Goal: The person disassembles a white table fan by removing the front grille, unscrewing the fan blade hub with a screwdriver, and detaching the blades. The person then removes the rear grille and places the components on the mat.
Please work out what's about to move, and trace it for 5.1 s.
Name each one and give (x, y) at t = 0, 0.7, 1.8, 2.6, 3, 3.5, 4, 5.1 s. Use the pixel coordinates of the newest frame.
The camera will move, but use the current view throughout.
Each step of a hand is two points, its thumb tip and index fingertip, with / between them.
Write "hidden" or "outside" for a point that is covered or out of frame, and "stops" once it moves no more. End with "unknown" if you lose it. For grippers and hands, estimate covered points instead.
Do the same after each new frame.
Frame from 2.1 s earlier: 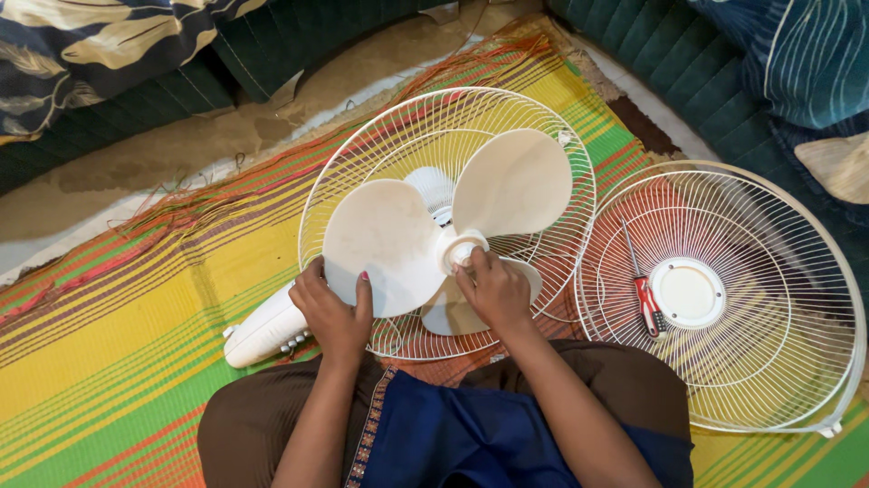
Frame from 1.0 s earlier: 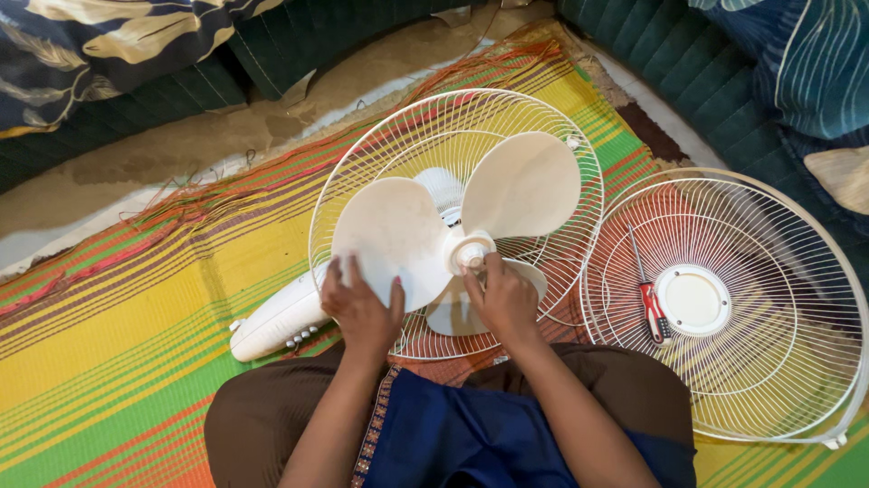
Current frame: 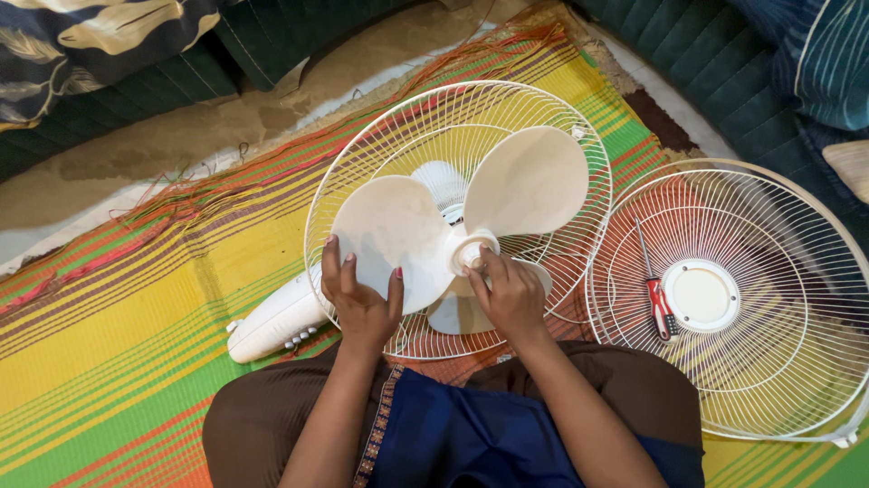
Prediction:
left hand: (396, 270)/(352, 252) (380, 271)/(327, 255) stops
right hand: (471, 270)/(485, 249) (464, 266)/(488, 266) (470, 272)/(485, 251) (469, 269)/(487, 253) (472, 268)/(493, 255) (469, 268)/(491, 262) (472, 273)/(476, 255) (471, 272)/(483, 252)

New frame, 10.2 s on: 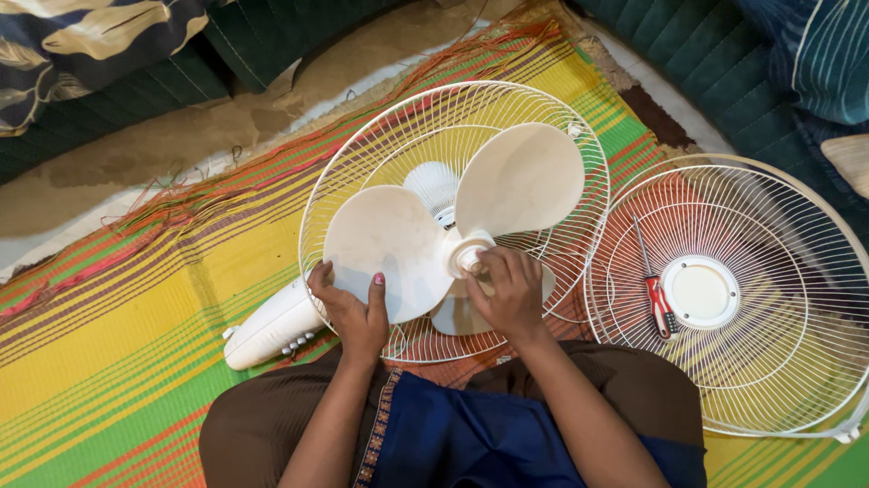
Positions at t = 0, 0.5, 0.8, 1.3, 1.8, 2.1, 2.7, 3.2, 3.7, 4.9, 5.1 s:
small white blade cap nut: (471, 258) (471, 257) (471, 256) (470, 256) (471, 255) (467, 255) (470, 255) (471, 256) (469, 258) (575, 258) (562, 257)
right hand: (470, 276)/(482, 256) (465, 273)/(492, 262) (470, 275)/(478, 249) (466, 271)/(485, 259) (471, 276)/(481, 257) (468, 275)/(467, 255) (465, 267)/(487, 267) (471, 271)/(487, 252) (467, 271)/(479, 257) (559, 253)/(567, 240) (547, 253)/(551, 241)

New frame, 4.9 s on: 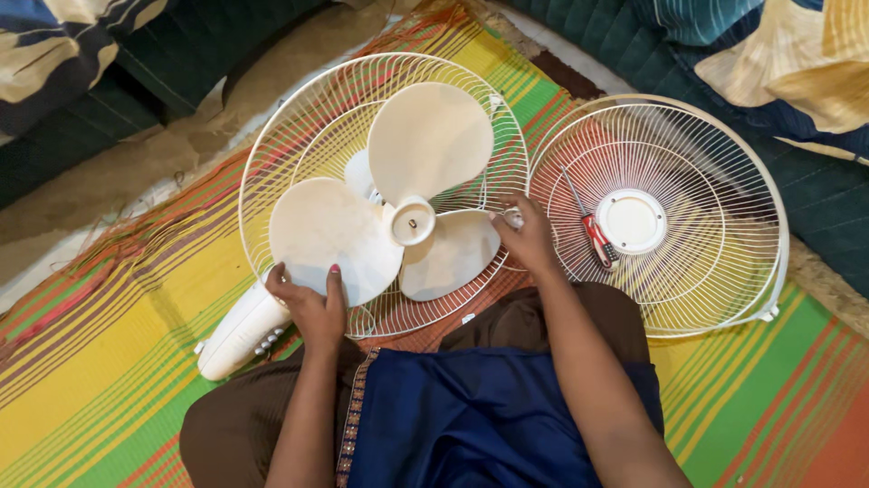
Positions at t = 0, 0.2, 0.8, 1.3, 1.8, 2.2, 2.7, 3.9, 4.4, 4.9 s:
white three-blade fan propeller: (410, 222) (411, 221) (424, 234) (427, 289) (495, 194) (589, 147) (647, 200) (635, 226) stops
screwdriver with stars-and-stripes handle: (591, 225) (591, 225) (591, 225) (591, 225) (601, 230) (675, 226) (771, 239) (772, 247) (488, 244) (460, 259)
left hand: (333, 270)/(278, 263) (333, 271)/(280, 264) (325, 293)/(296, 270) (292, 311)/(277, 287) (358, 258)/(326, 231) (503, 197)/(483, 181) (557, 220)/(539, 202) (531, 296)/(532, 285) (361, 291)/(361, 280) (339, 277)/(332, 261)
right hand: (496, 215)/(502, 202) (486, 218)/(488, 206) (507, 225)/(509, 222) (602, 221)/(621, 213) (596, 248)/(610, 249) (671, 247)/(661, 248) (760, 257)/(731, 249) (733, 237)/(728, 237) (488, 267)/(493, 240) (453, 266)/(462, 246)

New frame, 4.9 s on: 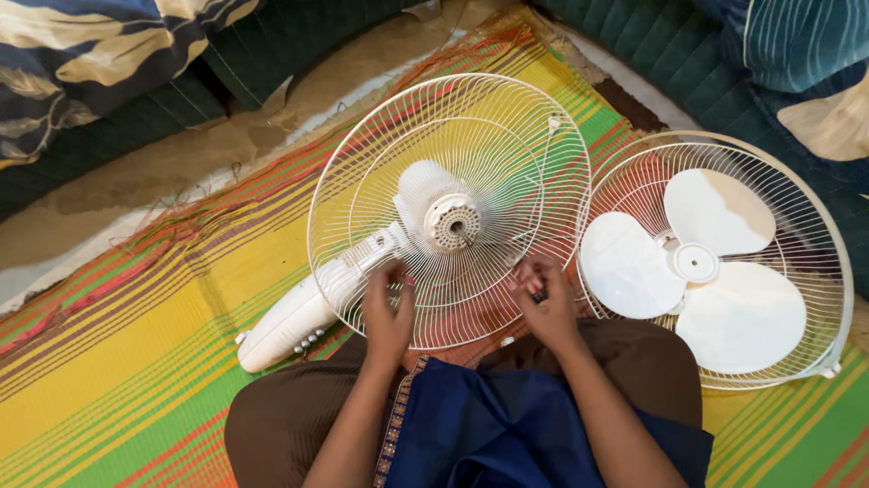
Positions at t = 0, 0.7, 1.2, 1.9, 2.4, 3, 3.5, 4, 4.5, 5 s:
screwdriver with stars-and-stripes handle: (530, 278) (478, 339) (482, 316) (469, 317) (467, 327) (474, 328) (489, 343) stops
left hand: (403, 280)/(397, 264) (377, 277)/(367, 267) (395, 275)/(385, 268) (406, 271)/(404, 270) (409, 271)/(406, 270) (397, 284)/(402, 273) (391, 292)/(393, 296) (389, 294)/(386, 297) (398, 294)/(400, 299) (406, 299)/(412, 303)
right hand: (517, 283)/(528, 264) (506, 334)/(491, 319) (489, 326)/(495, 310) (475, 331)/(479, 314) (478, 336)/(482, 323) (484, 339)/(490, 329) (491, 345)/(494, 338) (466, 289)/(485, 251) (434, 248)/(441, 206) (432, 246)/(445, 207)

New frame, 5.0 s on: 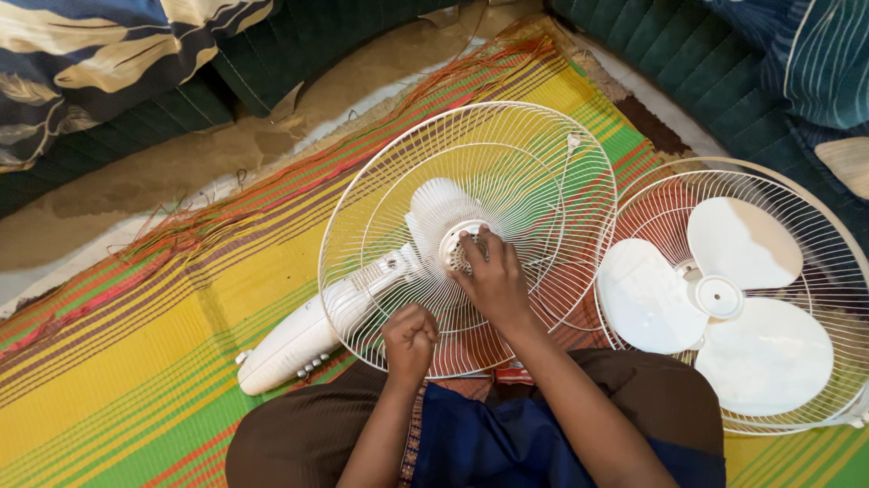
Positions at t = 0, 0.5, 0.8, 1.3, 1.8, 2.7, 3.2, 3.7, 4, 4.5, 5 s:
left hand: (422, 330)/(429, 334) (373, 342)/(373, 313) (260, 446)/(271, 401) (356, 352)/(360, 325) (419, 316)/(414, 244) stops
right hand: (450, 274)/(465, 234) (452, 275)/(465, 236) (452, 271)/(466, 234) (454, 276)/(465, 236) (453, 276)/(460, 238) (451, 274)/(466, 234) (449, 268)/(479, 232) (447, 266)/(479, 233) (447, 270)/(475, 233) (450, 271)/(476, 232) (468, 273)/(452, 244)

